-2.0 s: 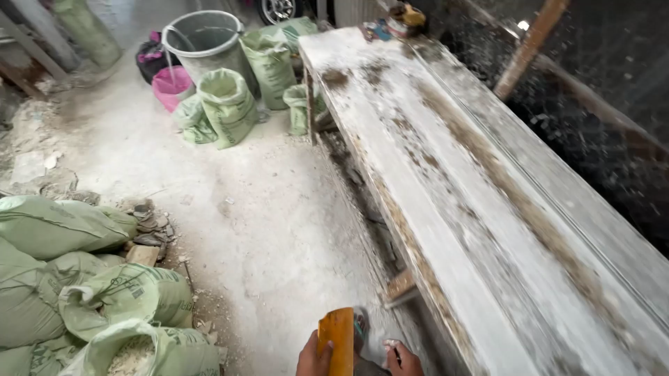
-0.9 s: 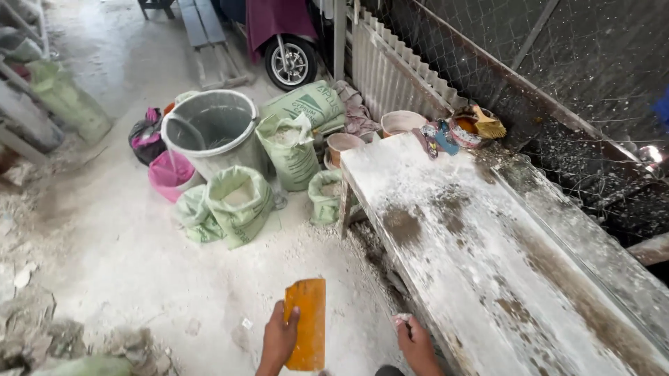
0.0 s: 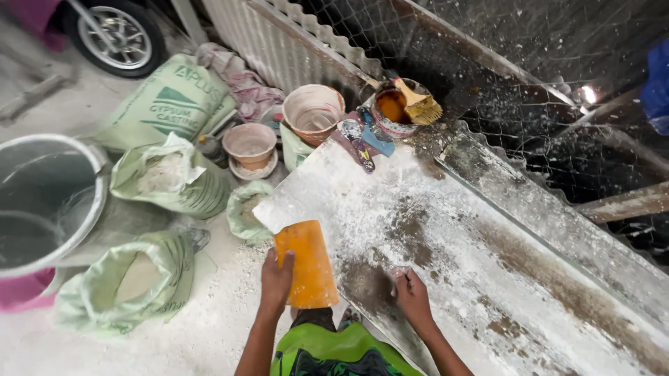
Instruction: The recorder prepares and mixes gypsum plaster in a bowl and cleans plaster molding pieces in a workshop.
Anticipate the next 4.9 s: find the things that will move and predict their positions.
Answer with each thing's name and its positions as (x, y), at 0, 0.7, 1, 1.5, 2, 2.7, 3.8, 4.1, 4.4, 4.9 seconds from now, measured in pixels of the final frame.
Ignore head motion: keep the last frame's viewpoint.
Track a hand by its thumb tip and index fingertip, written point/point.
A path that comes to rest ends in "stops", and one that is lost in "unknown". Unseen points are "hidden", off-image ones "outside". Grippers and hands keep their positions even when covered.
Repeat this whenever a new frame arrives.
orange plastic scraper: (306, 264) (331, 182) (322, 166) (291, 148) (307, 173) (325, 164) (358, 148) (373, 138) stops
long olive-green cornice mold: (565, 230) (565, 230) (565, 230) (565, 230) (565, 230) (565, 230) (565, 230) (565, 230) (565, 230) (594, 282)
left hand: (292, 253)/(292, 248) (329, 178)/(322, 163) (320, 164)/(317, 149) (288, 150)/(278, 135) (307, 173)/(303, 159) (309, 163)/(311, 161) (333, 146)/(337, 150) (332, 140)/(333, 148) (416, 171)/(419, 168) (475, 195)/(493, 167)
right hand: (399, 275)/(391, 275) (400, 263)/(395, 261) (396, 270)/(393, 267) (391, 264)/(387, 262) (384, 259)/(380, 257) (380, 267)/(377, 265) (379, 270)/(377, 268) (385, 277)/(381, 280) (428, 292)/(442, 294) (436, 298)/(455, 295)

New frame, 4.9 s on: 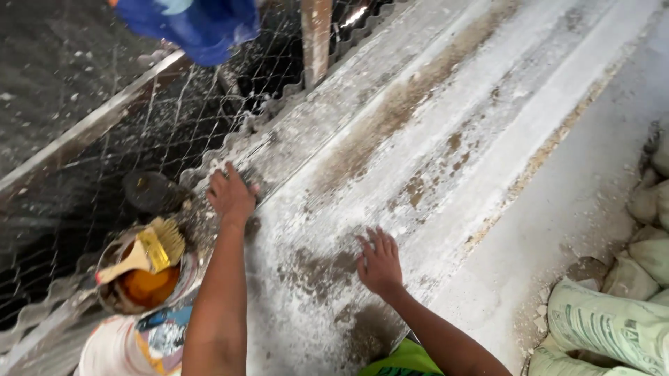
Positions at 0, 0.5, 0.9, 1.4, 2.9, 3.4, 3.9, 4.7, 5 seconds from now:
long olive-green cornice mold: (350, 84) (345, 95) (356, 87) (402, 159) (411, 167) (424, 182) (426, 188) (427, 180) (427, 182)
left hand: (257, 186)/(227, 164) (250, 187)/(217, 177) (268, 202)/(249, 195) (324, 265)/(312, 266) (315, 327)/(308, 317) unknown
right hand: (363, 253)/(360, 234) (362, 251)/(360, 232) (350, 248)/(349, 229) (375, 183)/(367, 182) (391, 161)/(397, 151) (391, 236)/(403, 239) (421, 202)/(426, 212) (435, 193)/(450, 186) (437, 194)/(454, 186)

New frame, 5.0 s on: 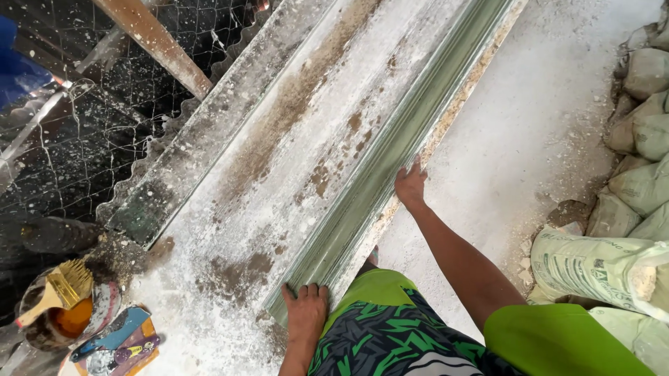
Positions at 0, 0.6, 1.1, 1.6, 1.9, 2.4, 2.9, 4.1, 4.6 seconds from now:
long olive-green cornice mold: (389, 157) (389, 157) (389, 160) (399, 148) (399, 153) (397, 146) (374, 71) stops
long teal-green cornice mold: (225, 120) (225, 120) (225, 120) (225, 120) (225, 120) (225, 120) (225, 120) (228, 105) (265, 94)
left hand: (319, 299)/(320, 296) (292, 311)/(292, 331) (301, 314)/(304, 328) (305, 305)/(309, 324) (307, 307)/(312, 325) (276, 320)/(278, 326) (214, 271)/(220, 280) (152, 216)/(125, 210) (179, 228)/(177, 220)
right hand: (402, 168)/(420, 155) (401, 166)/(418, 152) (407, 160)/(421, 147) (411, 164)/(424, 153) (413, 164)/(427, 153) (429, 167)/(442, 160) (356, 170)/(355, 171) (289, 187)/(280, 171) (298, 105)/(302, 93)

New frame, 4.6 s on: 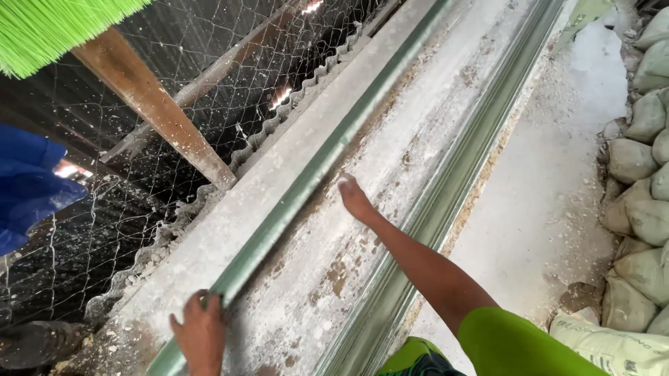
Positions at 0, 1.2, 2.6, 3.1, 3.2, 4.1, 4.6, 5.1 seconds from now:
long teal-green cornice mold: (314, 178) (347, 199) (332, 197) (340, 197) (335, 201) (339, 200) (319, 224) (321, 235)
left hand: (219, 308)/(218, 298) (253, 366)/(236, 349) (273, 317)/(256, 297) (192, 372)/(176, 374) outside outside outside (300, 354)/(281, 334)
right hand: (339, 183)/(342, 171) (345, 221)/(349, 223) (351, 202)/(358, 207) (342, 217)/(347, 207) (329, 225)/(329, 215) (320, 229)/(318, 229) (258, 258)/(264, 253) (285, 314)/(277, 341)

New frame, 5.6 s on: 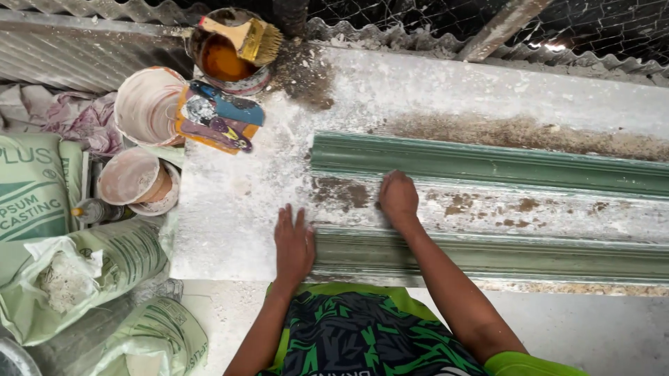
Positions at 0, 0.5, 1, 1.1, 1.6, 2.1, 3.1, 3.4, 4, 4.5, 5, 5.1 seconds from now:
large plaster-coated orange mixing bucket: (152, 108) (152, 108) (152, 108) (152, 108) (152, 108) (152, 108) (161, 124) (101, 144) (109, 246) (198, 262) (214, 285) (216, 280)
small white plastic cup: hidden (205, 130) (205, 130) (205, 130) (205, 130) (205, 130) (205, 135) (149, 152) (159, 241) (237, 236) (212, 268) (205, 272)
left hand: (309, 229)/(300, 209) (280, 223)/(273, 204) (271, 219)/(265, 201) (272, 219)/(266, 198) (218, 216)/(201, 205) (234, 232)/(239, 236) (203, 171)/(198, 175) (161, 194)/(156, 199) (144, 269)/(148, 272) (221, 289)/(186, 283) (218, 329)/(204, 315) (215, 326)/(202, 314)
right hand: (385, 177)/(390, 182) (420, 178)/(418, 191) (323, 204)/(326, 212) (295, 216)/(295, 218) (284, 187)/(270, 190) (266, 241)/(252, 222) (301, 244)/(290, 234) (302, 231)/(292, 222) (221, 227)/(210, 205) (262, 246)/(261, 222) (240, 261)/(240, 242) (231, 264)/(233, 246)

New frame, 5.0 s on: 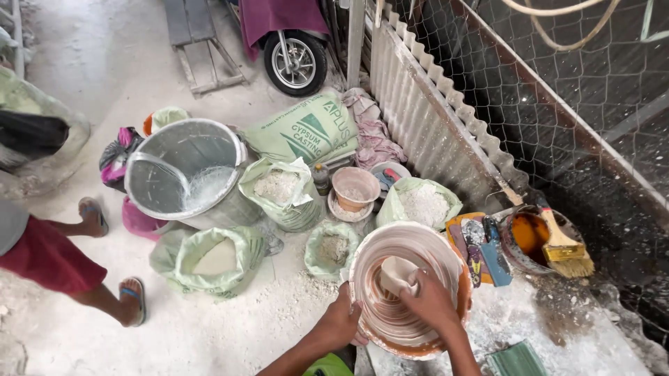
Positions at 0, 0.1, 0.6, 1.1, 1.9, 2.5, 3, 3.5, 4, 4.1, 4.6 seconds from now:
large plaster-coated orange mixing bucket: (409, 290) (407, 288) (444, 307) stops
small white plastic cup: (398, 276) (398, 274) (435, 307) (444, 301) (450, 300) (448, 303) (446, 301) (460, 291) (444, 279) (443, 279) (444, 285)
left hand: (362, 304)/(357, 284) (361, 299)/(353, 280) (429, 300)/(414, 266) (448, 290)/(427, 267) (436, 277)/(438, 273) (453, 290)/(432, 268) (450, 291)/(431, 269) (474, 318)/(444, 269) (453, 293)/(431, 262) (452, 293)/(431, 263) (452, 303)/(441, 261)
right hand: (402, 293)/(414, 285) (402, 288)/(413, 282) (446, 312)/(445, 303) (456, 307)/(457, 311) (475, 292)/(465, 283) (470, 300)/(446, 294) (462, 297)/(448, 290) (480, 296)/(451, 295) (462, 302)/(448, 297) (455, 305)/(449, 295) (455, 306)/(456, 305)

